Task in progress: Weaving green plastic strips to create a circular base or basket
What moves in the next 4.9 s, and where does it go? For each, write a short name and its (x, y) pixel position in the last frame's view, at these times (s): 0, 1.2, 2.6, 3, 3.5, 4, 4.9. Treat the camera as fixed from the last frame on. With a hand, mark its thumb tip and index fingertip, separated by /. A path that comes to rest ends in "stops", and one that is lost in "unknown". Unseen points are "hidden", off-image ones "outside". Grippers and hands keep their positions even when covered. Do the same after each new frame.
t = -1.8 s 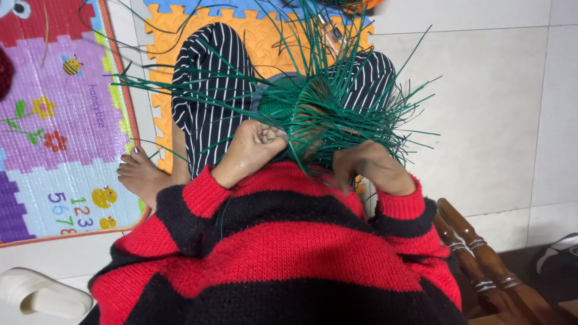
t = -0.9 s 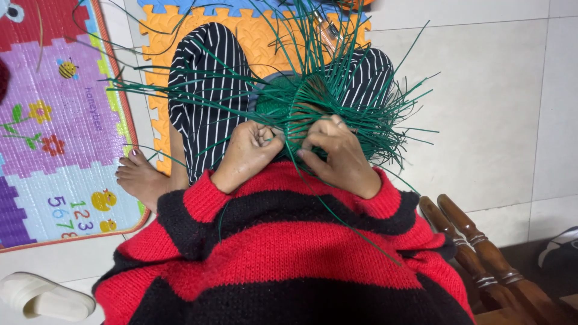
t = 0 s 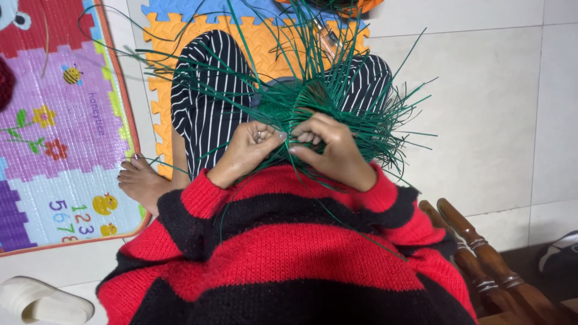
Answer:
right hand: (290, 151)/(293, 135) (288, 146)/(284, 136) (251, 265)/(243, 268) (288, 155)/(284, 142) (283, 133)/(297, 136) stops

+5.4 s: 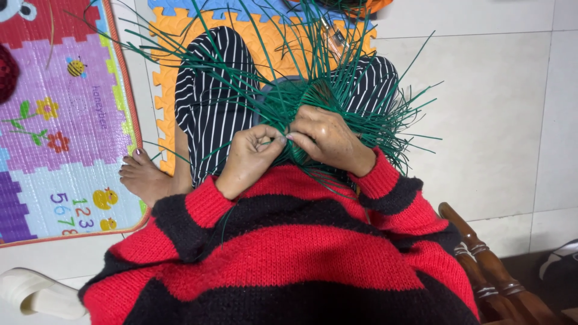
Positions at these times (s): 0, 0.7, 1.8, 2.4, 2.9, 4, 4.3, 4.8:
green plastic strip basket weaving: (304, 107) (302, 112) (305, 113) (306, 120) (306, 116) (304, 114) (303, 123) (303, 122)
right hand: (289, 135)/(295, 136) (291, 151)/(293, 148) (293, 136)/(286, 128) (302, 172)/(309, 176) (302, 147)/(307, 144) (319, 131)/(300, 127) (354, 135)/(324, 128) (343, 139)/(342, 129)

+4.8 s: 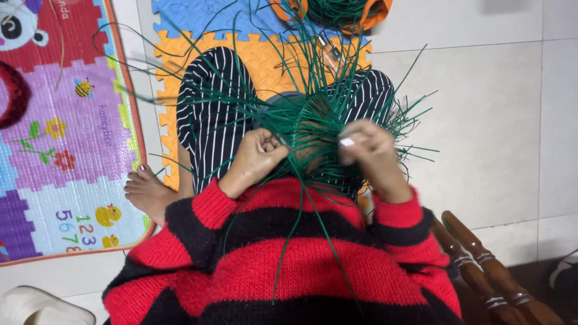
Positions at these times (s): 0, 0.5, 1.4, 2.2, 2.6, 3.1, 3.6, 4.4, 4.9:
left hand: (284, 149)/(279, 150) (289, 149)/(284, 151) (290, 152)/(289, 150) (299, 151)/(296, 149) (296, 151)/(295, 146) (298, 147)/(296, 146) (292, 143)/(291, 142) (292, 151)/(288, 145) (291, 136)/(286, 145)
right hand: (343, 145)/(342, 136) (302, 150)/(296, 142) (297, 160)/(294, 153) (309, 189)/(311, 178) (305, 202)/(287, 164) (338, 223)/(307, 146) (346, 163)/(340, 157) (283, 191)/(274, 196) (326, 147)/(323, 141)

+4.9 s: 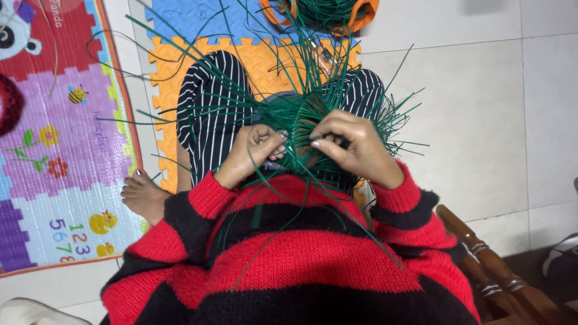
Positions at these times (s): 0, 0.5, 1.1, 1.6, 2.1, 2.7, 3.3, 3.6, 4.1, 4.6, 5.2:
left hand: (283, 135)/(279, 145) (280, 144)/(278, 153) (261, 152)/(271, 157) (273, 148)/(281, 148) (282, 151)/(285, 150) (284, 149)/(287, 148) (288, 152)/(285, 149) (284, 147)/(283, 143) (287, 146)/(284, 146) (282, 135)/(284, 147) (277, 151)/(285, 144)
right hand: (316, 143)/(313, 137) (296, 148)/(289, 149) (297, 144)/(285, 129) (294, 150)/(283, 128) (289, 144)/(283, 136) (293, 153)/(290, 155) (284, 131)/(282, 130) (294, 139)/(291, 137) (298, 167)/(300, 168) (326, 173)/(329, 159) (337, 178)/(339, 149)

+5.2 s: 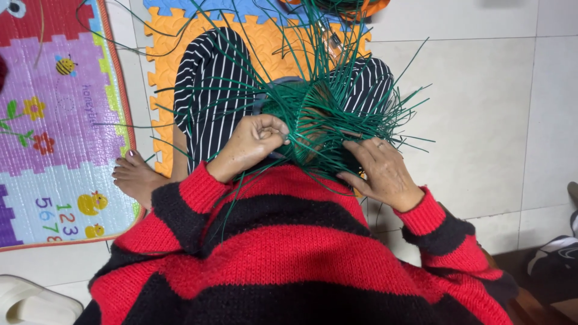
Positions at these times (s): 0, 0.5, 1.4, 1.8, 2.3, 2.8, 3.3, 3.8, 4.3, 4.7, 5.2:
green plastic strip basket weaving: (305, 117) (305, 116) (306, 117) (307, 116) (305, 115) (308, 112) (309, 105) (305, 111) (306, 110) (309, 110) (308, 118)
left hand: (280, 140)/(288, 133) (281, 141)/(288, 133) (282, 141)/(288, 131) (282, 142)/(288, 130) (289, 135)/(288, 131) (290, 135)/(287, 132) (293, 136)/(290, 132) (286, 133)/(284, 131) (287, 135)/(286, 132) (287, 129)/(284, 133) (286, 138)/(285, 138)
right hand: (341, 171)/(345, 142) (316, 157)/(312, 131) (327, 134)/(321, 124) (329, 130)/(322, 123) (318, 164)/(311, 159) (307, 134)/(310, 129) (304, 118)/(297, 121) (310, 130)/(304, 123) (300, 133)/(295, 130) (289, 153)/(283, 154) (248, 201)/(248, 193)

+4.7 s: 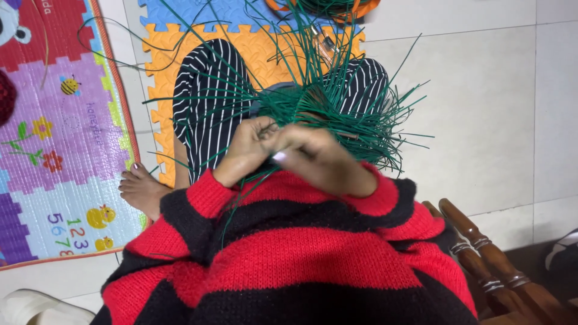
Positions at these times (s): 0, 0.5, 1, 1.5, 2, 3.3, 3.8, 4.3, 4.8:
green plastic strip basket weaving: (301, 113) (301, 120) (298, 115) (298, 110) (296, 108) (297, 110) (296, 110) (299, 116) (295, 123)
left hand: (282, 132)/(280, 136) (281, 141)/(280, 141) (278, 140)/(281, 141) (279, 145)/(282, 143) (279, 136)/(279, 138) (283, 135)/(281, 129) (281, 136)/(282, 130) (287, 132)/(280, 131) (234, 55)/(240, 62)
right hand: (281, 156)/(275, 157) (244, 204)/(244, 197) (298, 145)/(301, 134) (290, 134)/(287, 128) (287, 129)/(284, 125) (291, 132)/(291, 127) (286, 125)/(287, 121) (285, 204)/(279, 183) (327, 177)/(325, 181)

